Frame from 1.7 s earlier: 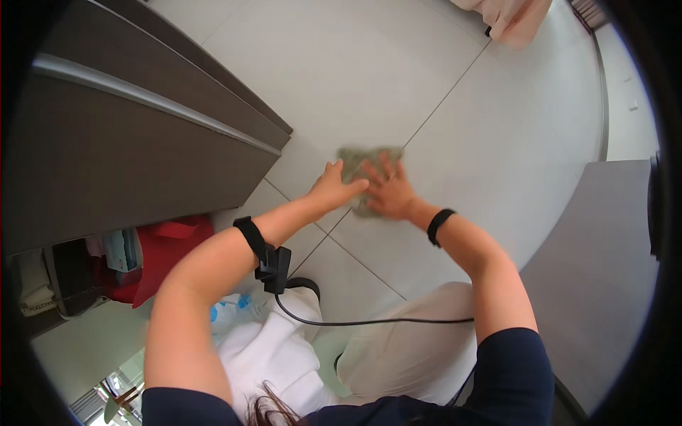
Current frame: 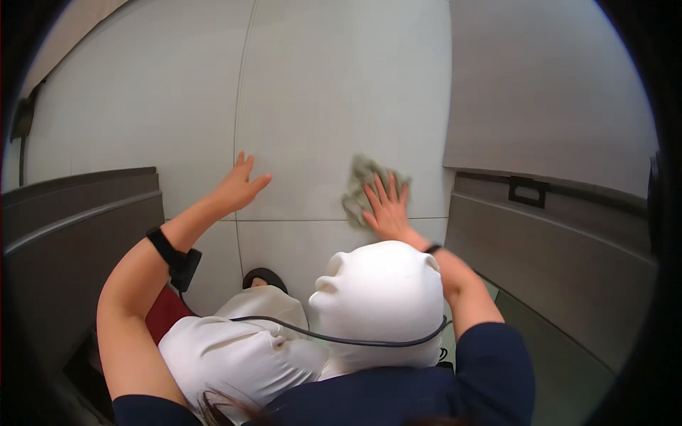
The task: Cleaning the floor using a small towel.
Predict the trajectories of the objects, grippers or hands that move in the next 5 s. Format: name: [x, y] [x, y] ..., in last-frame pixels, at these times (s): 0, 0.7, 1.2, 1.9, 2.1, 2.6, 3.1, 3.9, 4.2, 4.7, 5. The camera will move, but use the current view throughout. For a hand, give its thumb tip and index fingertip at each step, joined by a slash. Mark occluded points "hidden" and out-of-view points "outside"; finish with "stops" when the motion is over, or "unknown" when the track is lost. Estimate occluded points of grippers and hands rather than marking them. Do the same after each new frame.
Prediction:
small olive green towel: [374, 192] [403, 197] [284, 182] [220, 197] [265, 180] [276, 180] [359, 203] [428, 272] [401, 209] [328, 210] [238, 213]
left hand: [272, 173]/[251, 155] [262, 188]/[246, 154] [293, 200]/[281, 166] [246, 204]/[228, 180] [292, 201]/[281, 169] [308, 198]/[292, 166] [307, 222]/[298, 185] [259, 213]/[236, 167] [263, 217]/[240, 169] [334, 230]/[338, 195] [251, 234]/[236, 205]
right hand: [365, 210]/[368, 182] [388, 201]/[408, 182] [369, 179]/[369, 149] [388, 204]/[392, 183] [413, 260]/[418, 243] [420, 330]/[427, 317] [345, 231]/[356, 200] [408, 278]/[423, 265] [390, 231]/[396, 207] [385, 197]/[379, 170] [411, 226]/[418, 196]

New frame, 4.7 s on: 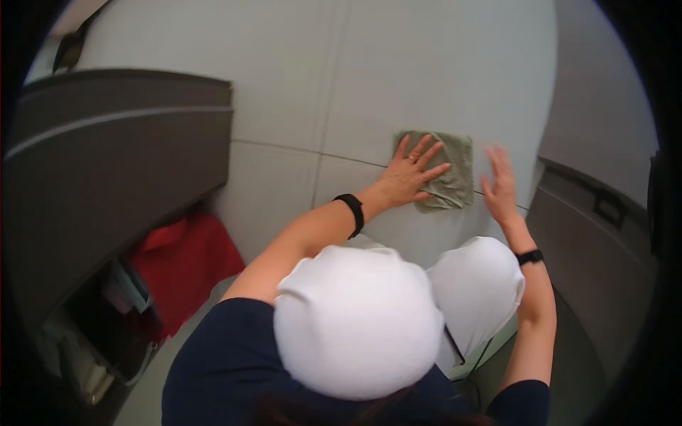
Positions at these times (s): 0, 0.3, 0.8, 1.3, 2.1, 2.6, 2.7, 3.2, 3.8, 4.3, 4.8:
small olive green towel: [433, 170] [332, 152] [286, 169] [388, 171] [388, 171] [388, 171] [388, 171] [278, 200] [395, 218] [447, 239] [440, 236]
blue and white plastic bag: [201, 312] [201, 312] [201, 312] [201, 312] [201, 312] [272, 332] [273, 330] [262, 334] [264, 325] [269, 324] [259, 309]
left hand: [431, 194]/[446, 159] [339, 179]/[332, 143] [304, 177]/[275, 163] [401, 164]/[376, 118] [272, 266]/[223, 217] [276, 333]/[245, 298] [277, 333]/[251, 306] [268, 331]/[236, 315] [277, 318]/[235, 298] [279, 322]/[238, 298] [265, 320]/[243, 295]
right hand: [487, 174]/[490, 145] [493, 212]/[508, 183] [479, 225]/[503, 179] [472, 218]/[492, 171] [478, 200]/[493, 163] [472, 174]/[486, 135] [443, 168]/[449, 128] [286, 207]/[271, 174] [390, 229]/[395, 195] [476, 261]/[498, 228] [403, 244]/[426, 215]

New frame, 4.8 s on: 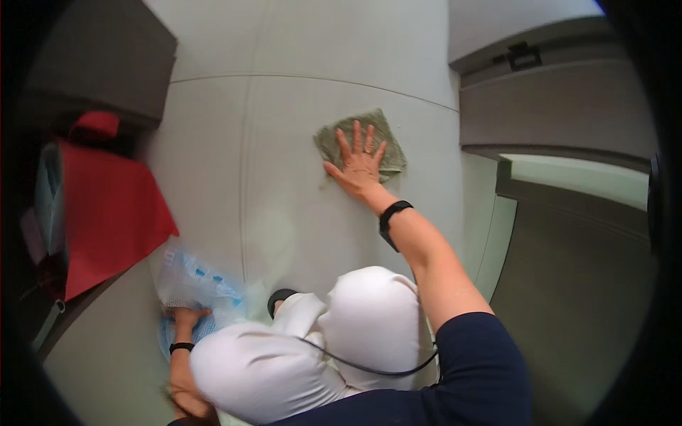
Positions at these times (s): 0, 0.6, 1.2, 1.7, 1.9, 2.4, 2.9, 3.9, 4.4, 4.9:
small olive green towel: [360, 147] [463, 189] [456, 223] [430, 215] [430, 214] [442, 306] [451, 373] [451, 373] [436, 347] [425, 326]
blue and white plastic bag: [200, 298] [186, 293] [201, 284] [200, 305] [219, 324] [292, 381] [249, 355] [241, 362] [292, 414] [292, 414]
left hand: [209, 310]/[182, 288] [172, 296]/[144, 287] [213, 293]/[188, 255] [246, 301]/[227, 264] [277, 315]/[263, 279] [330, 341]/[311, 321] [292, 327]/[262, 299] [280, 328]/[260, 295] [336, 415]/[332, 383] [493, 345]/[480, 313]
right hand: [325, 162]/[339, 127] [444, 188]/[455, 171] [440, 210]/[458, 197] [410, 202]/[425, 186] [407, 199]/[421, 180] [410, 310]/[407, 298] [458, 363]/[464, 350] [441, 403]/[448, 392] [417, 362]/[432, 351] [515, 383]/[523, 375]

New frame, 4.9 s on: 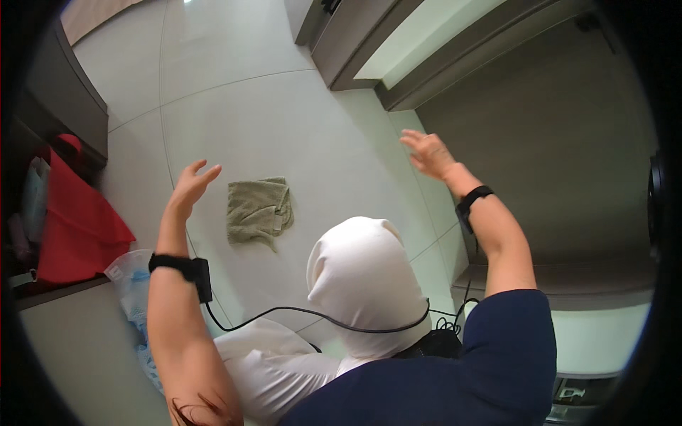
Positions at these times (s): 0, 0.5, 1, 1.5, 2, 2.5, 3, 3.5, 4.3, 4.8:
small olive green towel: [259, 210] [259, 210] [259, 210] [251, 194] [396, 220] [419, 169] [424, 183] [439, 289] [332, 231] [337, 144]
blue and white plastic bag: [134, 298] [134, 298] [134, 298] [134, 298] [134, 298] [134, 298] [134, 298] [134, 298] [134, 298] [155, 317]
left hand: [215, 163]/[198, 162] [299, 91]/[287, 91] [185, 101]/[175, 104] [191, 258]/[166, 247] [261, 227]/[233, 186] [289, 224]/[261, 169] unknown
right hand: [415, 154]/[403, 138] [557, 70]/[545, 46] [324, 166]/[307, 149] [223, 209]/[215, 190] [381, 203]/[398, 189] [415, 150]/[425, 146] [416, 167]/[426, 160] [439, 270]/[447, 272] [329, 241]/[328, 220] [320, 146]/[324, 128]

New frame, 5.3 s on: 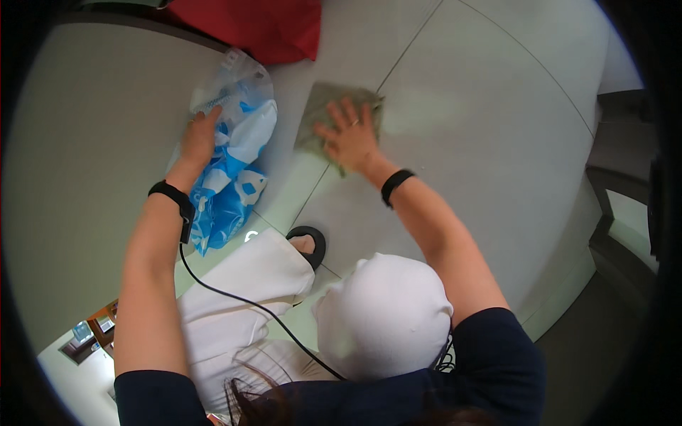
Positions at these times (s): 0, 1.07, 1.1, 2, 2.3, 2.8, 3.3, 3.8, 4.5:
small olive green towel: [340, 124] [472, 168] [471, 167] [480, 168] [483, 166] [484, 169] [480, 238] [471, 290] [512, 250]
blue and white plastic bag: [227, 152] [211, 172] [208, 173] [211, 216] [298, 300] hidden hidden hidden hidden
left hand: [205, 123]/[217, 102] [221, 184]/[207, 181] [216, 190]/[208, 190] [225, 259]/[221, 237] [243, 320]/[251, 287] [232, 255]/[228, 221] [298, 31]/[316, 11] [310, 5]/outside [337, 19]/outside
right hand: [328, 142]/[319, 123] [462, 181]/[465, 157] [461, 180]/[464, 156] [469, 185]/[474, 160] [472, 181]/[476, 158] [460, 177]/[472, 152] unknown

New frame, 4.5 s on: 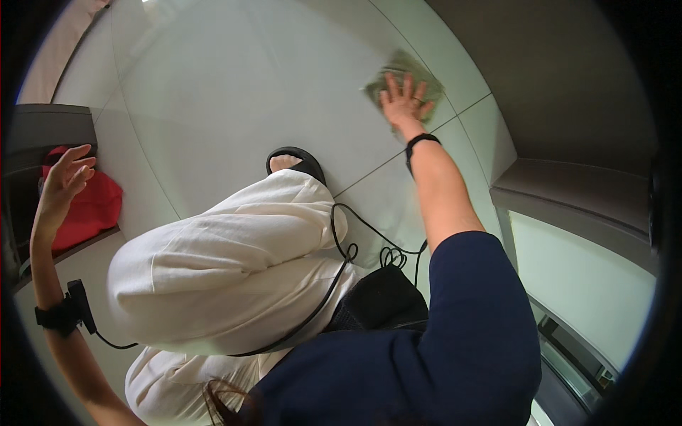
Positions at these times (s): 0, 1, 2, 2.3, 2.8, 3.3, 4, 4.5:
small olive green towel: [404, 91] [367, 132] [252, 78] [222, 67] [174, 205] [153, 214] [184, 206] [210, 199]
left hand: [87, 166]/[87, 144] [91, 182]/[93, 161] [69, 191]/[64, 177] [71, 202]/[65, 195] [184, 205]/[160, 189] [161, 197]/[140, 195] [195, 189]/[174, 188] [198, 200]/[190, 182]
right hand: [384, 91]/[391, 73] [348, 132]/[362, 114] unknown

